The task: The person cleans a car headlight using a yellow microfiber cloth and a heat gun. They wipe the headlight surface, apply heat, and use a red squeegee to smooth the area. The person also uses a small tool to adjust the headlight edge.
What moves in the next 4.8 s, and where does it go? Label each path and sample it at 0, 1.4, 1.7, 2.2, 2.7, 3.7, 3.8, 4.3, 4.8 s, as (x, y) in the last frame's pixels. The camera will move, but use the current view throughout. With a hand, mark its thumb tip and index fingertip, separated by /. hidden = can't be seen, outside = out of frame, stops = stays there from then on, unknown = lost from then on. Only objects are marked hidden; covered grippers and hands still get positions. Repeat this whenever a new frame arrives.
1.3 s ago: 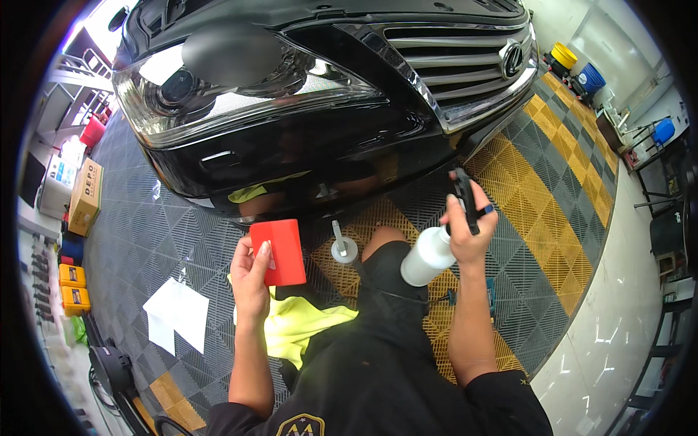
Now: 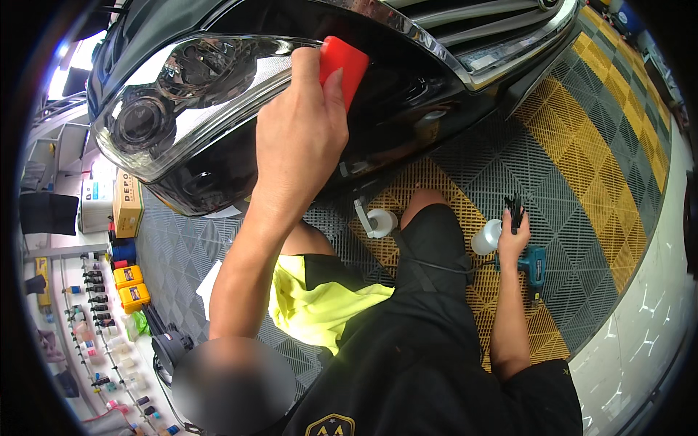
red squeegee: (342, 70) (352, 98) (334, 114) (366, 81) (255, 76) (267, 71) (286, 63) (283, 82) (306, 83)
left hand: (338, 77)/(319, 67) (349, 87)/(332, 94) (326, 101)/(319, 115) (354, 72)/(347, 77) (238, 105)/(286, 64) (278, 124)/(314, 81) (283, 112)/(334, 77) (278, 116)/(334, 74) (300, 119)/(356, 79)

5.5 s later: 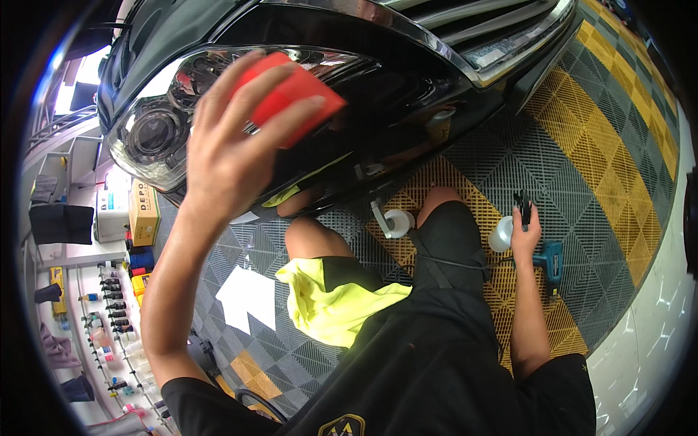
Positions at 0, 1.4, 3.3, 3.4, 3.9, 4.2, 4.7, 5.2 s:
red squeegee: (289, 98) (357, 92) (418, 208) (382, 241) (314, 276) (378, 286) (412, 257) (424, 252)
white spray bottle with black trigger: (504, 231) (504, 232) (506, 233) (508, 229) (513, 214) stops
yellow microfiber cloth: (330, 303) (330, 303) (330, 303) (330, 303) (330, 303) (330, 303) (328, 307) (135, 259)
slim metal craft knife with blue end: hidden hidden hidden hidden (561, 228) (408, 288) (440, 240) (455, 237)
left hand: (273, 126)/(313, 100) (354, 67)/(333, 76) (416, 197)/(405, 188) (380, 228)/(376, 224) (298, 261)/(302, 242) (357, 263)/(365, 260) (290, 316)/(293, 317) (183, 202)/(156, 181)
right hand: (518, 208)/(525, 200) (518, 210)/(524, 202) (520, 211)/(525, 205) (526, 211)/(528, 207) (544, 219)/(555, 212) (385, 299)/(380, 268) (413, 250)/(414, 245) (425, 244)/(428, 242)

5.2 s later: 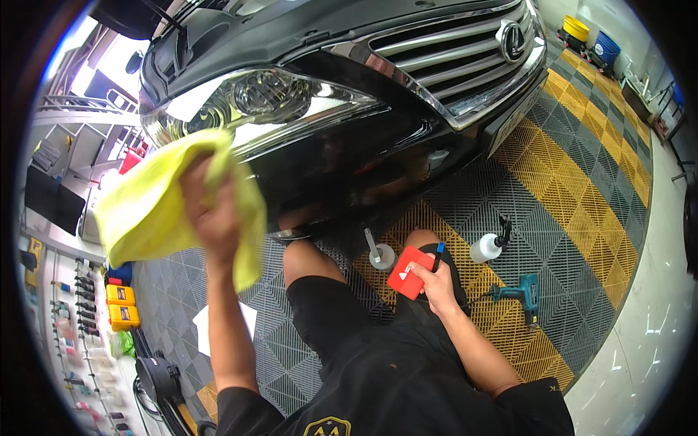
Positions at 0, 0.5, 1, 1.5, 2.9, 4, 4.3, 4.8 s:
red squeegee: (410, 271) (428, 286) (446, 290) (443, 286) (441, 286) (386, 378) (366, 399) (353, 370)
yellow microfiber cloth: (174, 202) (354, 156) (381, 188) (381, 136) (390, 174) (313, 355) (334, 353) (301, 316)
slim metal craft knife with blue end: (437, 258) (457, 278) (474, 286) (472, 279) (470, 274) (419, 325) (393, 350) (344, 292)
left hand: (223, 181)/(207, 154) (403, 160)/(396, 137) (404, 194)/(396, 159) (451, 140)/(457, 112) (461, 186)/(480, 164) (314, 371)/(304, 357) (348, 370)/(331, 366) (345, 291)/(362, 291)
right hand: (411, 264)/(414, 263) (433, 278)/(434, 280) (452, 282)/(453, 283) (449, 278)/(449, 275) (447, 277)/(446, 276) (403, 352)/(384, 376) (375, 395)/(348, 406) (355, 314)/(348, 301)

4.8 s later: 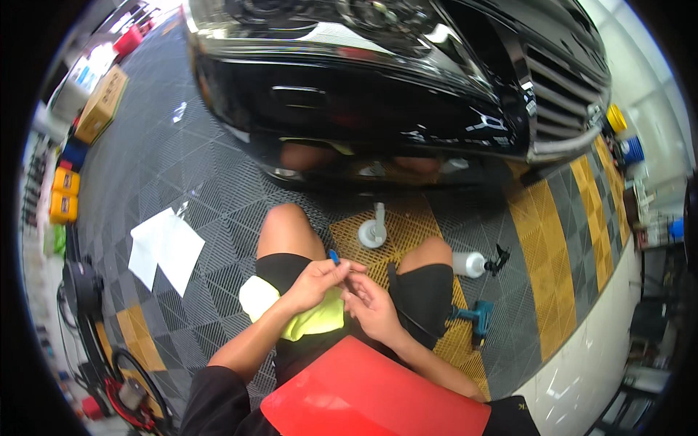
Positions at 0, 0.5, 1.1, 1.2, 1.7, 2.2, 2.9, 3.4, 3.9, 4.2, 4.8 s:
slim metal craft knife with blue end: (339, 267) (282, 229) (296, 260) (293, 261) (373, 251) (445, 138) (456, 90) (457, 84) (450, 81) (443, 85) (428, 82)
left hand: (344, 268)/(359, 271) (286, 230)/(296, 244) (304, 265)/(297, 270) (299, 264)/(299, 262) (387, 262)/(403, 235) (318, 78)/(322, 45) (335, 69)/(334, 26) (332, 72)/(336, 30) (330, 72)/(335, 30) stops
right hand: (345, 296)/(339, 277) (421, 288)/(418, 279) (447, 319)/(453, 327) (451, 314)/(459, 320) (392, 269)/(379, 250) (452, 156)/(449, 138) (473, 108)/(459, 84) (475, 106)/(462, 82) (472, 102)/(457, 78) (463, 101)/(454, 80) (452, 97)/(437, 76)

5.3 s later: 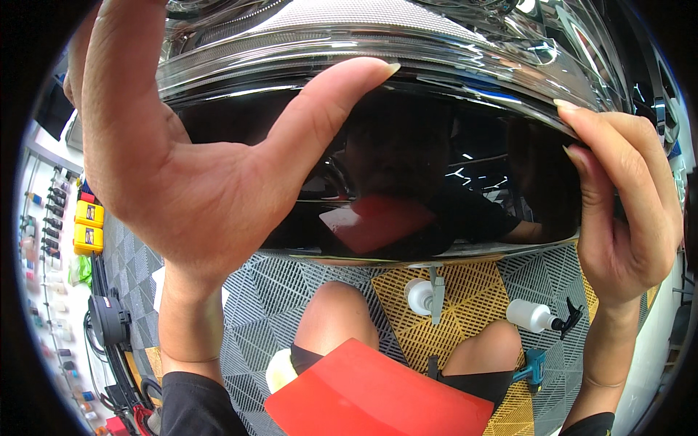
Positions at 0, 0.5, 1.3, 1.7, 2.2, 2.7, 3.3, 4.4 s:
slim metal craft knife with blue end: (543, 115) (540, 115) (541, 115) (506, 99) (496, 96) (498, 95) (501, 98) (520, 102)
left hand: (317, 94)/outside (310, 87)/outside (252, 64)/outside (218, 66)/(134, 5) (273, 97)/(212, 15) (276, 103)/(215, 21) (291, 103)/(241, 10) unknown

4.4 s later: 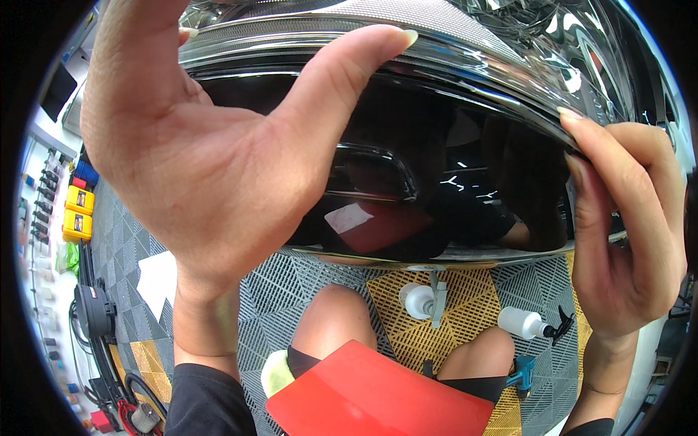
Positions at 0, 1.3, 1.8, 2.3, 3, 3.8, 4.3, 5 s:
slim metal craft knife with blue end: (550, 123) hidden hidden hidden (557, 121) (410, 181) (413, 171) (414, 169)

